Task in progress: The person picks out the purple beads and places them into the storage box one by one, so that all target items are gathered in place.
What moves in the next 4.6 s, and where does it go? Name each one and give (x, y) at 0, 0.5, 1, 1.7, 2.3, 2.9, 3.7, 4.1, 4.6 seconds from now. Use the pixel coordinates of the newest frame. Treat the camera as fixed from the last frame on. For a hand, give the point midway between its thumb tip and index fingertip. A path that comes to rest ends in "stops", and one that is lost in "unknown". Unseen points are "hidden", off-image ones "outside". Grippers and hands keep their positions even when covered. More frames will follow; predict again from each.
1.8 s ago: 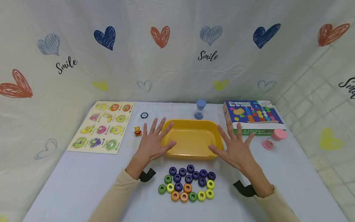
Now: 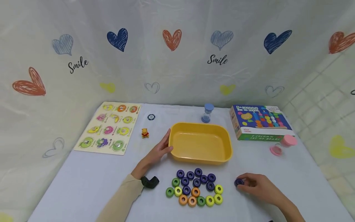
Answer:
purple ring bead: (239, 183) (228, 147) (195, 139) (179, 135) stops
purple ring bead: (211, 178) (211, 178) (211, 178) (211, 178) (211, 178) (217, 177) (225, 177) (238, 162) (212, 139)
right hand: (242, 183) (232, 150) (199, 141) (186, 136) (194, 147) (210, 176) (229, 179) (241, 165) (216, 142)

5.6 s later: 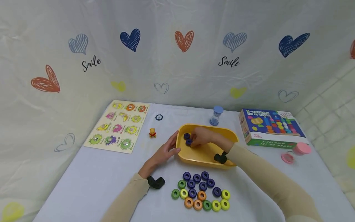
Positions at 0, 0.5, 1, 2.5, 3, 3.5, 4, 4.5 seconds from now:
purple ring bead: (217, 192) (217, 192) (217, 192) (228, 182) (235, 183) (222, 155) (204, 142) (192, 146)
right hand: (195, 144) (194, 142) (205, 156) (231, 184) (238, 185) (226, 158) (209, 146) (198, 148)

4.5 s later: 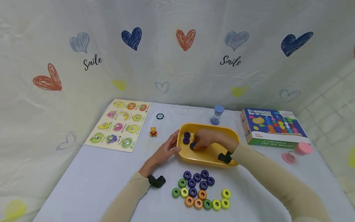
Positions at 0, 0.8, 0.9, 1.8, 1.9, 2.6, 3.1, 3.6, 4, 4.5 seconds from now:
purple ring bead: (193, 146) (185, 146) stops
purple ring bead: (210, 181) (210, 181) (210, 181) hidden hidden (212, 180) (226, 179) (238, 175) (232, 158) (216, 145)
right hand: (199, 147) (194, 149) (195, 149) (205, 181) (208, 186) (216, 183) (229, 182) (242, 177) (237, 161) (221, 146)

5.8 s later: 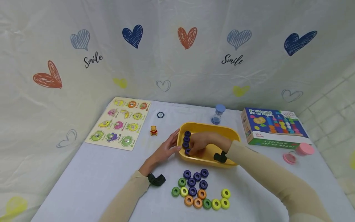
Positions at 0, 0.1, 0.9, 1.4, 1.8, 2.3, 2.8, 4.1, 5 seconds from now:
purple ring bead: (204, 173) (204, 173) (204, 173) (204, 173) (206, 173) (208, 174) (226, 180) (252, 167) (230, 143)
right hand: (198, 155) (197, 154) (197, 151) (203, 161) (203, 174) (211, 177) (229, 183) (256, 169) (234, 147)

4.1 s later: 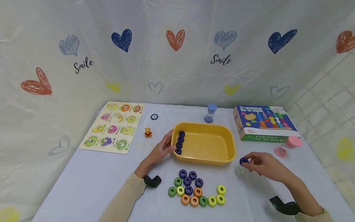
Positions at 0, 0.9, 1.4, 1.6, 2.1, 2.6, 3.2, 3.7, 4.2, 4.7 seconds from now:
purple ring bead: (244, 162) (222, 140) (208, 135) (200, 134) (191, 136) (187, 135) stops
right hand: (247, 164) (226, 143) (212, 138) (205, 137) (196, 138) (192, 135) (194, 135) (194, 143) (197, 169) (203, 184)

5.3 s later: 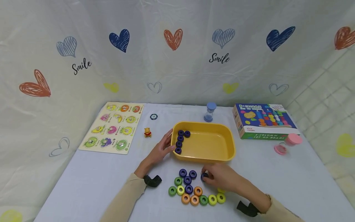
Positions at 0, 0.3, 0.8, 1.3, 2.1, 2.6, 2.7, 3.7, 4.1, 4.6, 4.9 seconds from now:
purple ring bead: (205, 177) (214, 175) (228, 178) (231, 181) (237, 155) (219, 139) (215, 137) (196, 136) (194, 135) stops
right hand: (207, 179) (216, 177) (232, 180) (236, 183) (241, 158) (224, 142) (220, 139) (201, 136) stops

